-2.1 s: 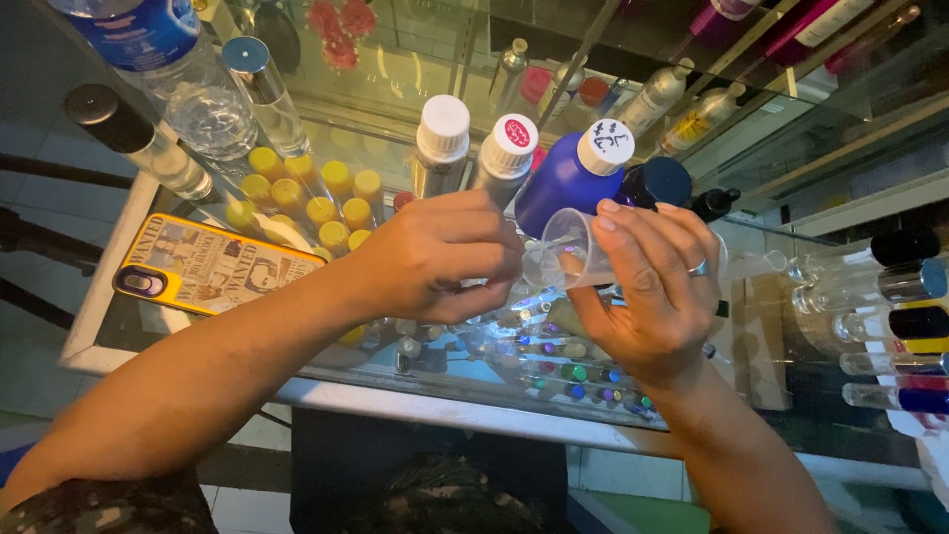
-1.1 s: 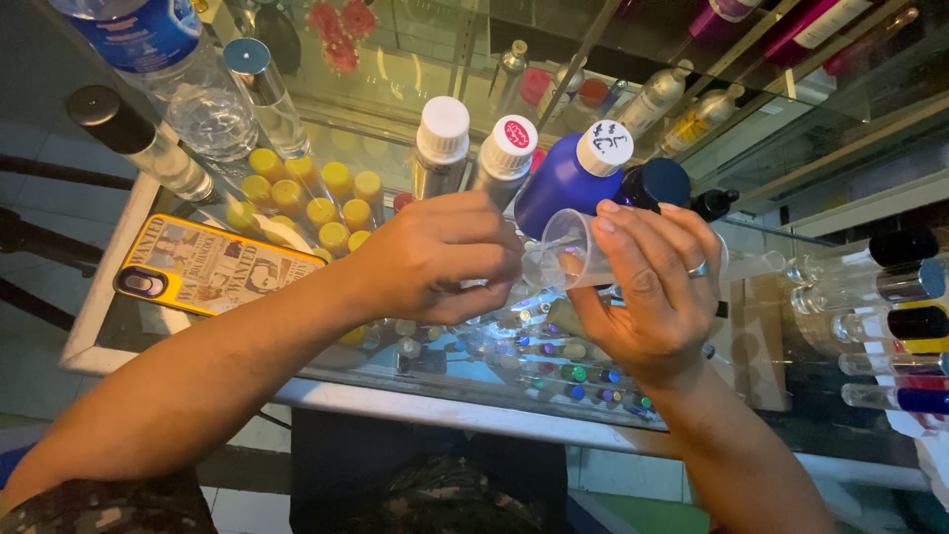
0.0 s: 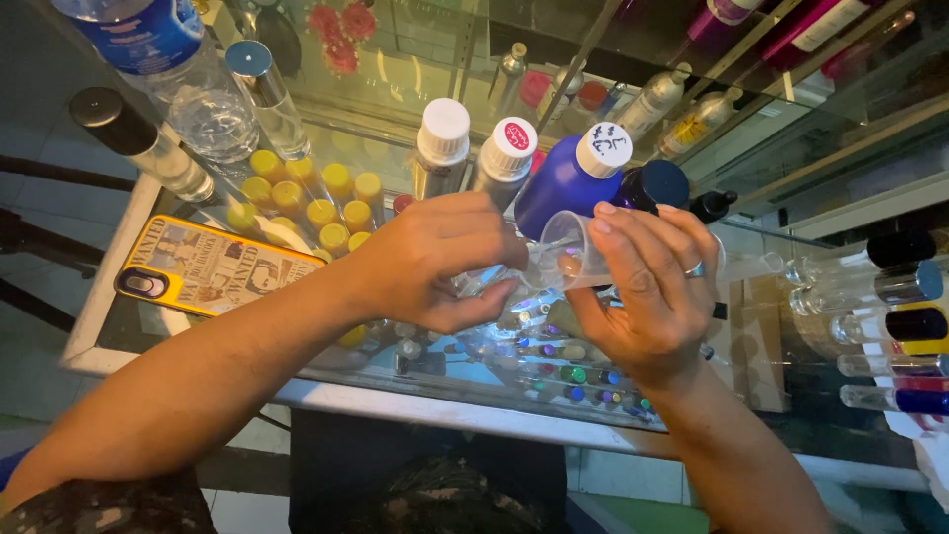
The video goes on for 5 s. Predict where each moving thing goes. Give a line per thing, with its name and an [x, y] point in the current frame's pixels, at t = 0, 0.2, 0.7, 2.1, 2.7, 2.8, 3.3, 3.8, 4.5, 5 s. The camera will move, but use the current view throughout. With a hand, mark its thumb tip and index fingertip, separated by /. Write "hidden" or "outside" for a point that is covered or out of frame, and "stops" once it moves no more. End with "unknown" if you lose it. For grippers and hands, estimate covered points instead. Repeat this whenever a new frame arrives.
left hand: [521, 277]/[519, 275] [515, 266]/[505, 267] [495, 217]/[470, 259] [497, 312]/[504, 271] [519, 317]/[526, 268] [519, 316]/[528, 268] [514, 315]/[532, 267] [514, 315]/[533, 271] [533, 318]/[529, 254] [522, 295]/[525, 286]

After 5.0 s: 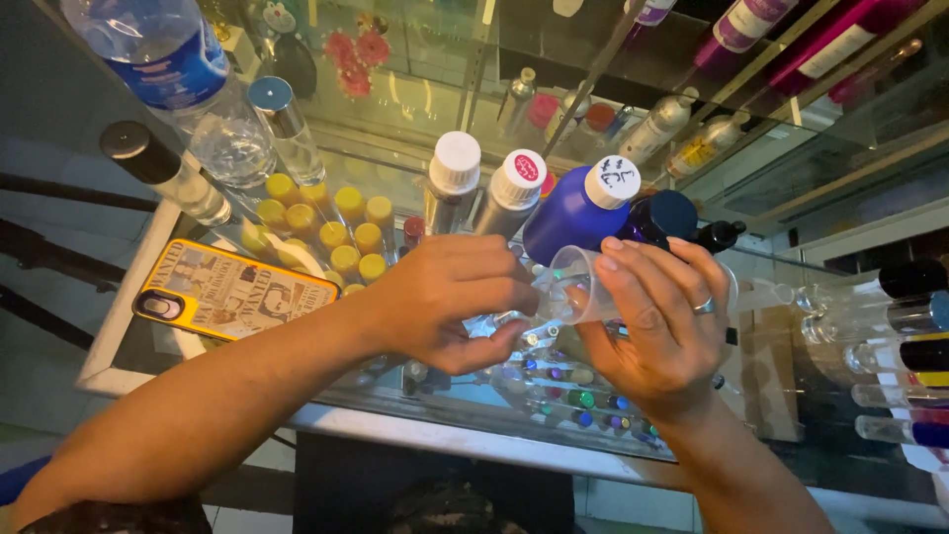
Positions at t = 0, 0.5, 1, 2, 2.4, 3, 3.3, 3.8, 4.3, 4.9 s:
right hand: [563, 282]/[592, 260] [571, 283]/[600, 266] [575, 284]/[603, 268] stops

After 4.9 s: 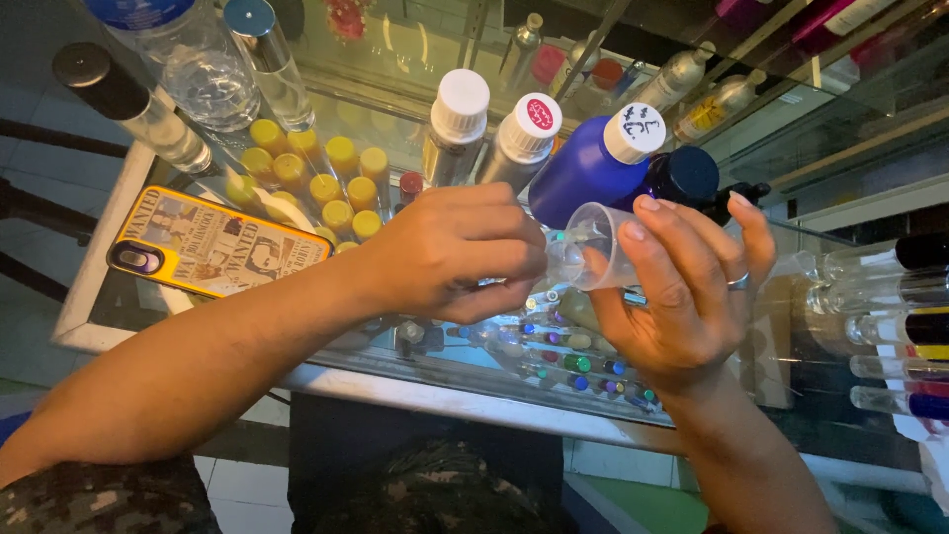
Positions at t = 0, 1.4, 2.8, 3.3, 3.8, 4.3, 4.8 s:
translucent plastic measuring cylinder: [663, 246] [664, 246] [664, 246] [666, 244] [668, 242] [665, 226] [664, 218]
left hand: [541, 272]/[532, 273] [543, 272]/[528, 276] [540, 269]/[530, 273] [535, 304]/[543, 236] [530, 304]/[536, 248] stops
right hand: [596, 246]/[627, 231] [594, 244]/[625, 232] [599, 244]/[617, 231] [596, 246]/[620, 235] [613, 225]/[604, 232] [634, 224]/[578, 228] [620, 214]/[573, 223]

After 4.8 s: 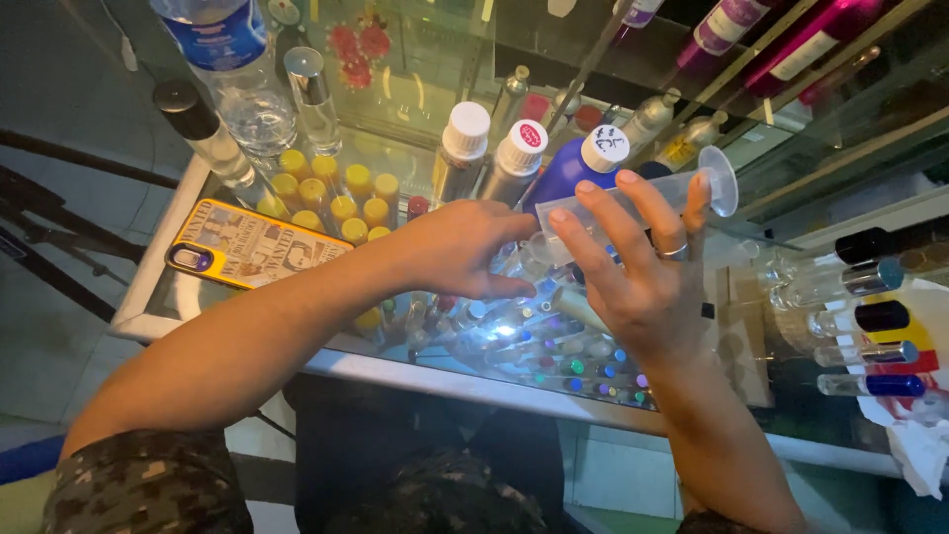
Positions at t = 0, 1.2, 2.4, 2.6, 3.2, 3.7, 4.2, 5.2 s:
translucent plastic measuring cylinder: [632, 211] [886, 345] [588, 447] [491, 340] [393, 147] [393, 130] [398, 122] [398, 122]
left hand: [530, 292]/[526, 246] [535, 299]/[545, 236] [559, 435]/[582, 394] [460, 340]/[474, 283] [409, 180]/[375, 124] [408, 162]/[370, 89] [481, 342]/[473, 272] [537, 369]/[536, 293]
right hand: [598, 212]/[561, 215] [851, 341]/outside [557, 493]/[671, 424] [564, 439]/[642, 380] [535, 362]/[543, 371] [529, 369]/[533, 372] [528, 366]/[532, 370] [543, 273]/[537, 256]

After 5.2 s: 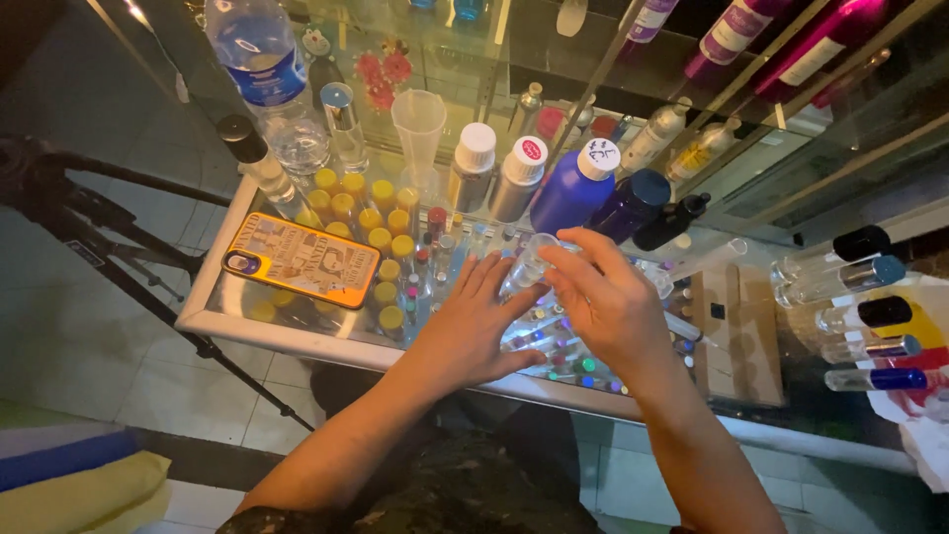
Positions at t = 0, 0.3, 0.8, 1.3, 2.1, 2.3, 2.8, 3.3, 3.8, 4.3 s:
small clear plastic funnel: [541, 252] [549, 250] [668, 232] [777, 216] hidden hidden hidden hidden hidden hidden
right hand: [547, 270]/[541, 255] [550, 264]/[542, 255] [635, 284]/[636, 280] [776, 232]/[794, 215] [726, 251]/[730, 217] [845, 287]/[851, 281] [618, 298]/[614, 288] [631, 301]/[622, 285] [644, 295]/[633, 288] [628, 267]/[629, 259]

